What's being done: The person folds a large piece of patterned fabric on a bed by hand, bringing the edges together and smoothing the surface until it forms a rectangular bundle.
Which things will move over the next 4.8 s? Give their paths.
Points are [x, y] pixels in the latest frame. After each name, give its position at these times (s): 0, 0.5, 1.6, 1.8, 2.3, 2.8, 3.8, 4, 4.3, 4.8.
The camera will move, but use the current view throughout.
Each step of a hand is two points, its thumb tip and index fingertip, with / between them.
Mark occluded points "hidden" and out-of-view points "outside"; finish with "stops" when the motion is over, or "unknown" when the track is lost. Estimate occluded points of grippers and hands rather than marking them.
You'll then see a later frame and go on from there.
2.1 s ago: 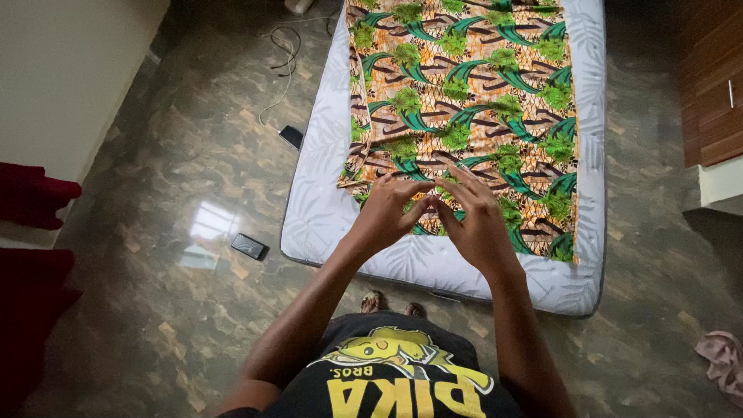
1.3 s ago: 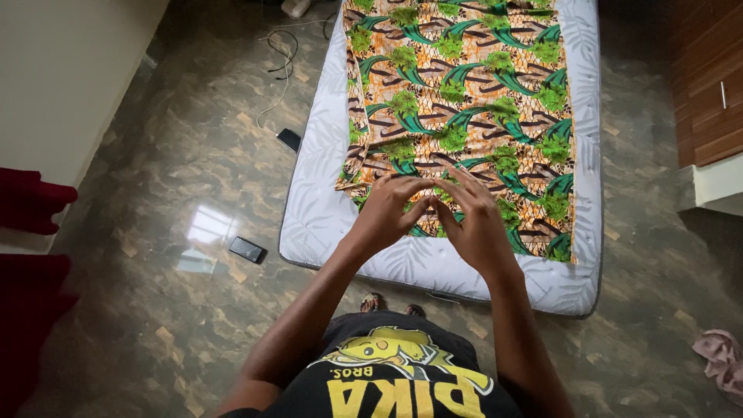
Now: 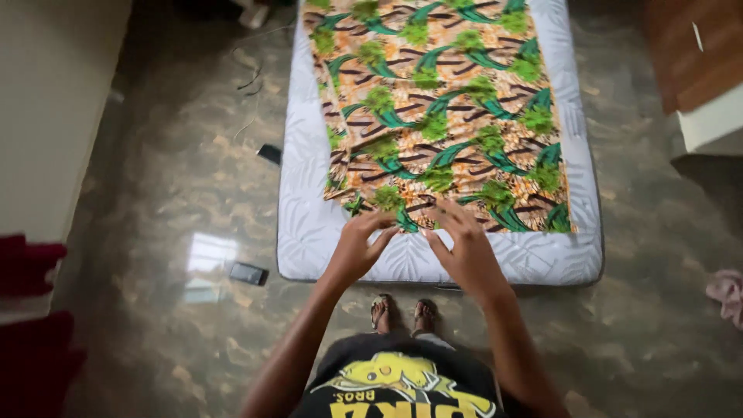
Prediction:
green and orange patterned fabric: [435, 110] [435, 110] [435, 110] [435, 110] [435, 110] [429, 168] [439, 147] [430, 152] [420, 160] [409, 153]
left hand: [394, 232]/[392, 223] [382, 245]/[378, 238] [369, 225]/[360, 227] [354, 217]/[343, 233] [355, 228]/[355, 234] [363, 228]/[368, 234] [385, 256]/[389, 259] [349, 266]/[355, 264] [334, 237]/[343, 240] [404, 267]/[404, 270]
right hand: [427, 233]/[428, 212] [449, 261]/[453, 247] [449, 223]/[447, 219] [465, 198]/[465, 197] [476, 234]/[476, 244] [454, 242]/[455, 249] [489, 206]/[478, 203] [482, 211]/[481, 215] [437, 286]/[438, 284] [423, 288]/[424, 289]

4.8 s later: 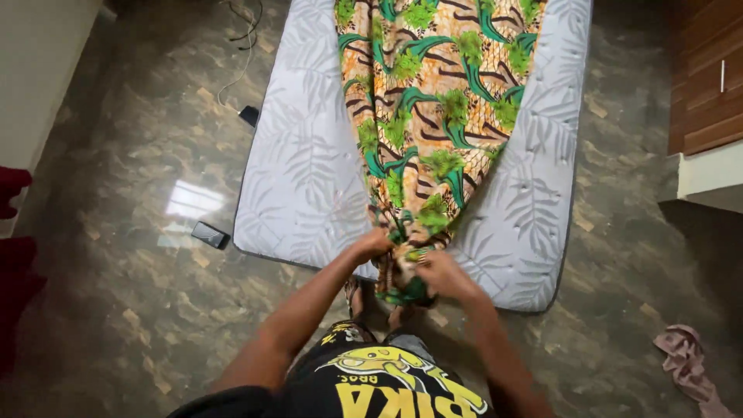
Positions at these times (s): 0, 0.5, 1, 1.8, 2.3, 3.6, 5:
green and orange patterned fabric: [432, 122] [441, 127] [431, 125] [436, 157] [407, 176] [415, 186] [411, 189]
left hand: [397, 245]/[395, 249] [437, 299]/[444, 299] [395, 186]/[398, 189] [409, 272]/[418, 270] [375, 149]/[396, 162] [303, 133]/[331, 126] [342, 97]/[366, 100]
right hand: [416, 269]/[416, 270] [426, 223]/[427, 228] [385, 246]/[395, 245] [438, 183]/[424, 184] [393, 251]/[385, 241] [549, 127]/[523, 122] [509, 136]/[501, 122]

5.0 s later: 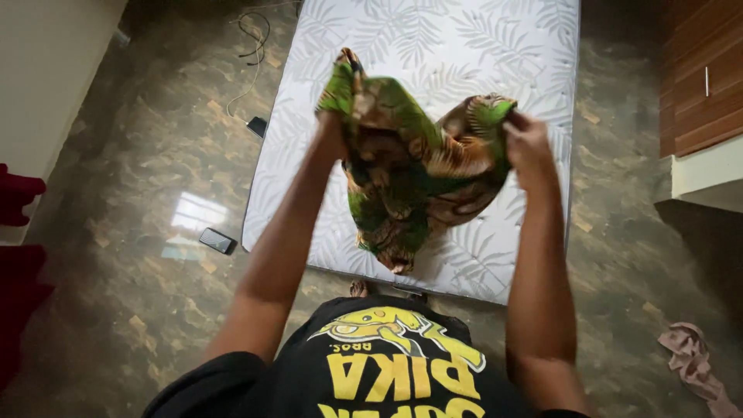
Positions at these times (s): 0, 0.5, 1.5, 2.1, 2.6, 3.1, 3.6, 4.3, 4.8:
green and orange patterned fabric: [409, 168] [390, 173] [450, 169] [449, 153] [446, 147] [423, 137] [433, 155] [424, 189] [430, 185]
left hand: [343, 88]/[366, 91] [303, 75]/[314, 80] [377, 171]/[359, 153] [362, 84]/[364, 92] [350, 66]/[347, 71] outside [356, 115]/[341, 107] [409, 124]/[421, 128] [431, 127]/[416, 131]
right hand: [501, 119]/[494, 108] [512, 164]/[511, 141] [570, 57]/[568, 54] [597, 83]/[603, 90] [632, 79]/[617, 103] [556, 169]/[574, 170] [567, 119]/[554, 136] [465, 167]/[471, 153] [499, 116]/[484, 122]

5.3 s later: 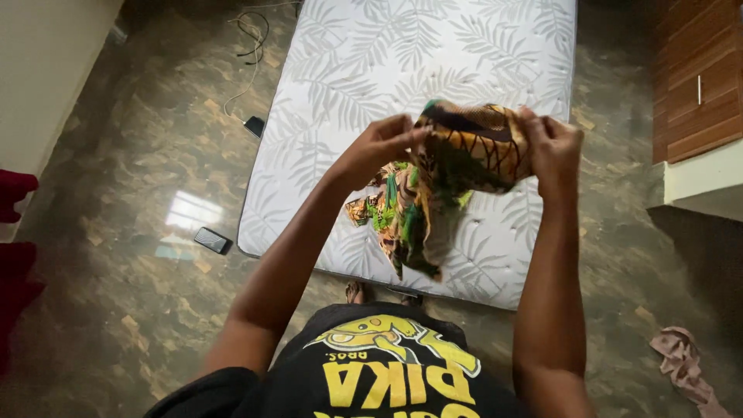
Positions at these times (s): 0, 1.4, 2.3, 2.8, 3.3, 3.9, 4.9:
green and orange patterned fabric: [435, 174] [416, 193] [411, 196] [421, 190] [486, 123] [500, 146] [412, 186]
left hand: [421, 133]/[417, 146] [441, 105]/[441, 125] [415, 96]/[414, 113] [469, 91]/[469, 98] [416, 177]/[412, 173] [379, 167]/[384, 162] [390, 155]/[410, 123]
right hand: [527, 108]/[522, 135] [476, 138]/[454, 132] [449, 141]/[445, 135] [479, 96]/[464, 95] outside [741, 65]/[716, 31] [456, 148]/[456, 147]

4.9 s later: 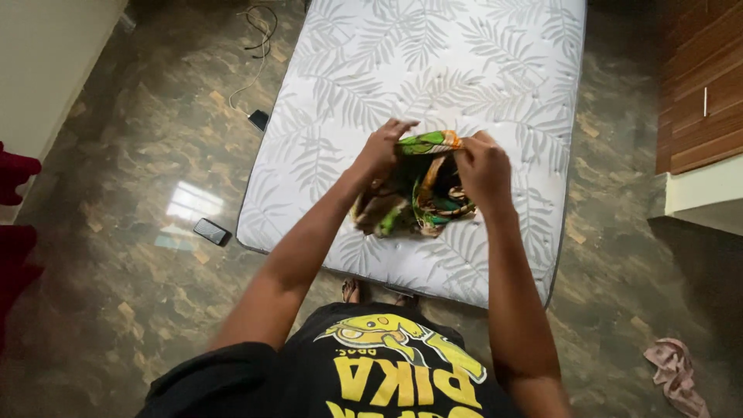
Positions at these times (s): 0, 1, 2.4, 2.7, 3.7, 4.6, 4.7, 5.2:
green and orange patterned fabric: [418, 186] [422, 154] [389, 141] [401, 162] [443, 206] [444, 166] stops
left hand: [397, 154]/[419, 123] [330, 88]/[342, 92] [349, 123]/[360, 124] [360, 118]/[372, 116] [444, 139]/[455, 132] [405, 117]/[417, 102] [393, 98]/[408, 93] [376, 74]/[380, 53]
right hand: [464, 149]/[464, 148] [548, 131]/[554, 148] [476, 183]/[490, 148] [493, 135]/[491, 119] [462, 159]/[450, 152] [568, 39]/[558, 52] [534, 85]/[532, 85] [580, 102]/[586, 106]

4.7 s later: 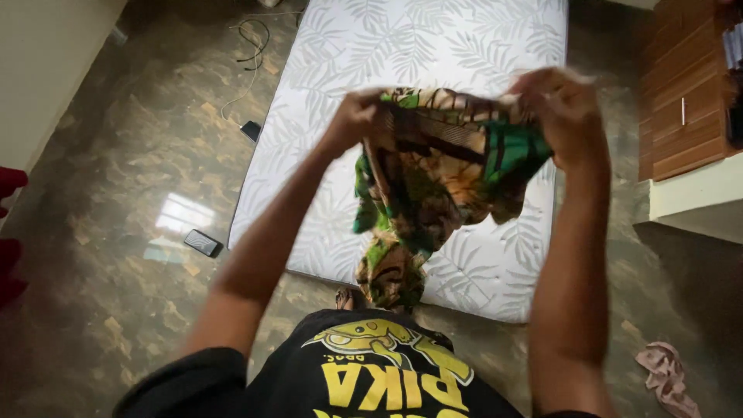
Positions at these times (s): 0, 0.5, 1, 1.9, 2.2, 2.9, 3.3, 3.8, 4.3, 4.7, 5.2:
green and orange patterned fabric: [432, 174] [430, 175] [443, 174] [488, 172] [497, 165] [524, 190] [463, 183] [402, 212] [422, 204] [433, 197] [417, 209]
left hand: [380, 108]/[396, 103] [364, 85]/[367, 64] [334, 123]/[338, 124] [410, 180]/[402, 182] [399, 157]/[406, 169] [421, 184]/[426, 198] [342, 50]/[364, 49] [429, 112]/[442, 119] [424, 129]/[428, 148] [415, 131]/[422, 133] [455, 91]/[459, 99]
right hand: [513, 94]/[512, 94] [560, 111]/[566, 115] [627, 111]/[621, 115] [563, 96]/[549, 85] [613, 95]/[606, 80] [632, 128]/[644, 108] [562, 156]/[571, 135] [454, 134]/[448, 130] [503, 138]/[480, 129] [539, 156]/[527, 144] [476, 164]/[468, 142]

